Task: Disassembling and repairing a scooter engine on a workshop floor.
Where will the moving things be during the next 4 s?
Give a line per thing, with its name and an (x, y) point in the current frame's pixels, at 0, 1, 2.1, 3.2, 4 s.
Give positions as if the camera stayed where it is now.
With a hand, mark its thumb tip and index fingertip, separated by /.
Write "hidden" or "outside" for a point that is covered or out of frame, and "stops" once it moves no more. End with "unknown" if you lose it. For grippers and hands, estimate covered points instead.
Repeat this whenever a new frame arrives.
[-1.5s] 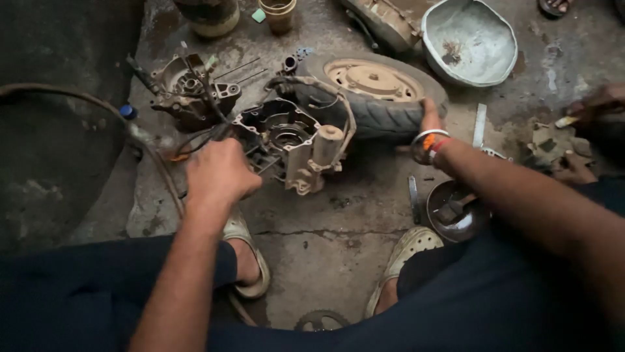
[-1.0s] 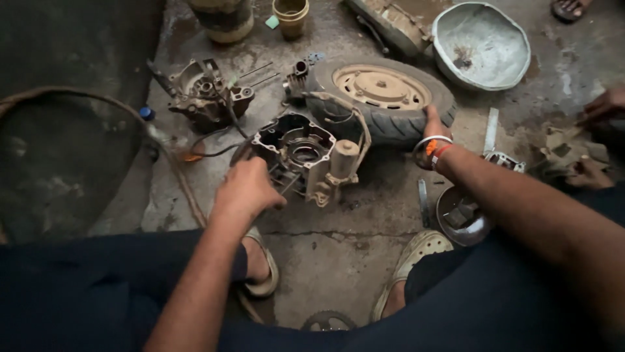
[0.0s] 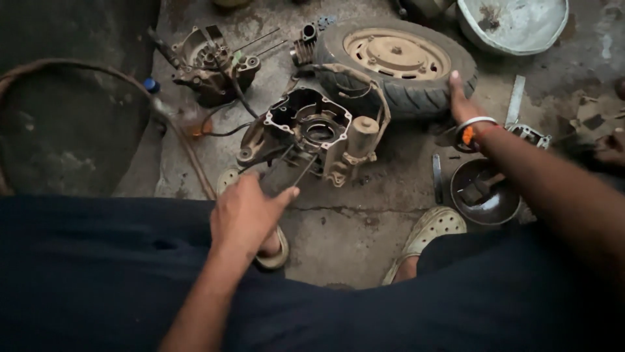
scooter engine crankcase with attached wheel: (324, 122) (328, 122) (321, 120) (347, 127) (347, 136)
flat metal scraper blade: (437, 178) hidden (426, 166) (500, 110) (548, 127)
round metal crankshaft part: hidden hidden hidden (465, 127) (501, 128)
left hand: (295, 191)/(261, 177) (310, 210)/(276, 183) (311, 205)/(276, 206) (316, 202)/(274, 194) (311, 207)/(270, 200)
right hand: (454, 76)/(465, 102) (438, 181)/(439, 171) (428, 174)/(437, 171) (481, 113)/(495, 118) (520, 122)/(533, 134)

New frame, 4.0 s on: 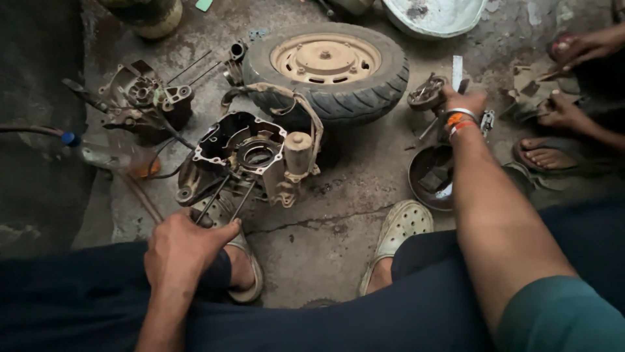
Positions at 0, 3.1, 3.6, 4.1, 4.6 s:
scooter engine crankcase with attached wheel: (260, 143) (323, 161) (318, 163) (330, 160) (338, 167)
flat metal scraper blade: (462, 88) (456, 80) (382, 152) (380, 142) (361, 150)
left hand: (236, 224)/(195, 226) (332, 209)/(341, 235) (331, 234)/(350, 255) (332, 223)/(349, 253) (350, 229)/(359, 241)
right hand: (444, 85)/(458, 94) (447, 118)/(470, 102) (383, 164)/(405, 145) (374, 141)/(390, 143) (371, 151)/(375, 164)

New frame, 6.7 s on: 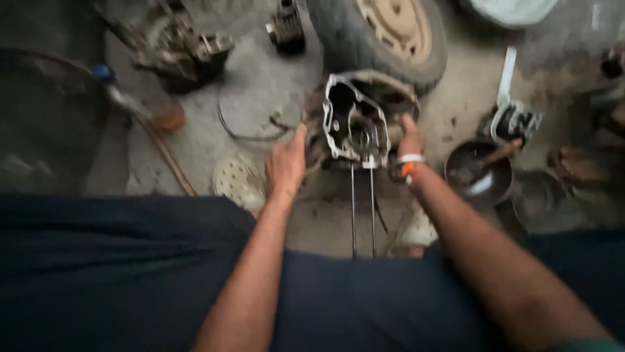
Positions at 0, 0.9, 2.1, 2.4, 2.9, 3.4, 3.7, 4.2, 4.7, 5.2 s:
scooter engine crankcase with attached wheel: (359, 115) (353, 110) (332, 116) (339, 122) (340, 123) (342, 132) (346, 128) (342, 139) stops
flat metal scraper blade: hidden hidden (442, 92) (404, 98) (342, 99) (334, 101) (337, 105) (305, 96) hidden hidden
left hand: (303, 129)/(295, 152) (344, 213)/(338, 232) (364, 129)/(353, 130) (287, 121)/(283, 126) (291, 123)/(289, 130) (300, 123)/(296, 132) (304, 125)/(296, 130) (302, 124)/(295, 130) stops
right hand: (403, 116)/(392, 118) (394, 114)/(386, 120) (426, 107)/(441, 91) (401, 111)/(418, 94) (345, 109)/(335, 95) (344, 115)/(332, 102) (365, 106)/(343, 106) (327, 110)/(337, 107) (319, 106)/(325, 101) (295, 119)/(320, 103)

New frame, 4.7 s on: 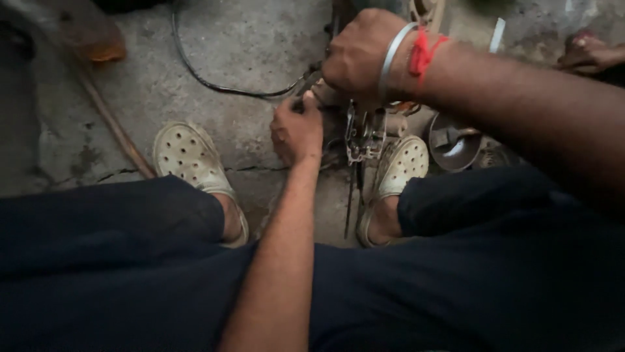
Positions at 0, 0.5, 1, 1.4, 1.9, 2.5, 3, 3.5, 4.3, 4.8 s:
scooter engine crankcase with attached wheel: (361, 119) (361, 124) (363, 121) (361, 121) (359, 124) (365, 123) (364, 132) (366, 112) stops
left hand: (309, 96)/(299, 102) (307, 99)/(297, 105) (309, 98)/(299, 104) (303, 94)/(297, 103) (282, 88)/(291, 109) (283, 85)/(292, 104) (277, 88)/(289, 101) stops
right hand: (356, 85)/(364, 80) (319, 99)/(354, 81) (327, 102)/(361, 81) (339, 91)/(354, 86) (333, 92)/(353, 82) (342, 92)/(353, 84) (324, 98)/(334, 95) (363, 70)/(366, 66) (356, 69)/(365, 64) (335, 84)/(358, 63)

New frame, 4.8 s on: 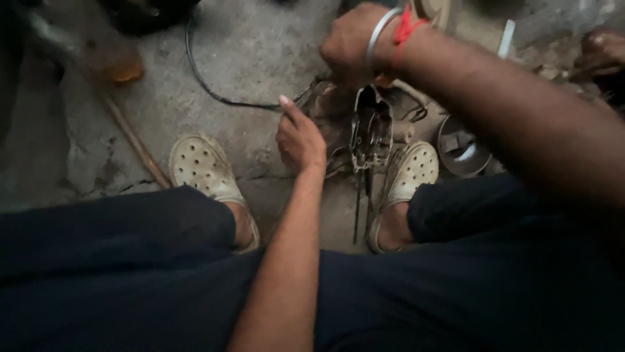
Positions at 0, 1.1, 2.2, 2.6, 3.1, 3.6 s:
flat metal scraper blade: hidden (402, 109) (369, 85) (371, 91) stops
right hand: (339, 88)/(360, 68) (414, 123)/(415, 108) (391, 90)/(376, 66) (387, 96)/(388, 82) (384, 90)/(398, 87) (380, 92)/(401, 89)

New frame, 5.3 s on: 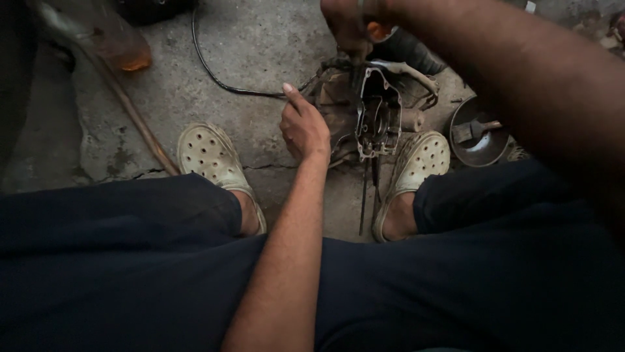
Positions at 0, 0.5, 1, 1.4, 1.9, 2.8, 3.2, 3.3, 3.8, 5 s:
scooter engine crankcase with attached wheel: (374, 103) (373, 100) (370, 106) (369, 113) (371, 112) (369, 117) (372, 113) (373, 112) (374, 110) (376, 107)
flat metal scraper blade: hidden (347, 64) (373, 72) (344, 56) hidden hidden hidden hidden hidden (399, 34)
left hand: (286, 84)/(302, 101) (285, 84)/(300, 101) (283, 83)/(299, 101) (284, 83)/(301, 103) (283, 81)/(302, 100) (282, 84)/(298, 103) (284, 83)/(301, 101) (285, 82)/(301, 99) (286, 82)/(302, 100) (295, 70)/(306, 82)

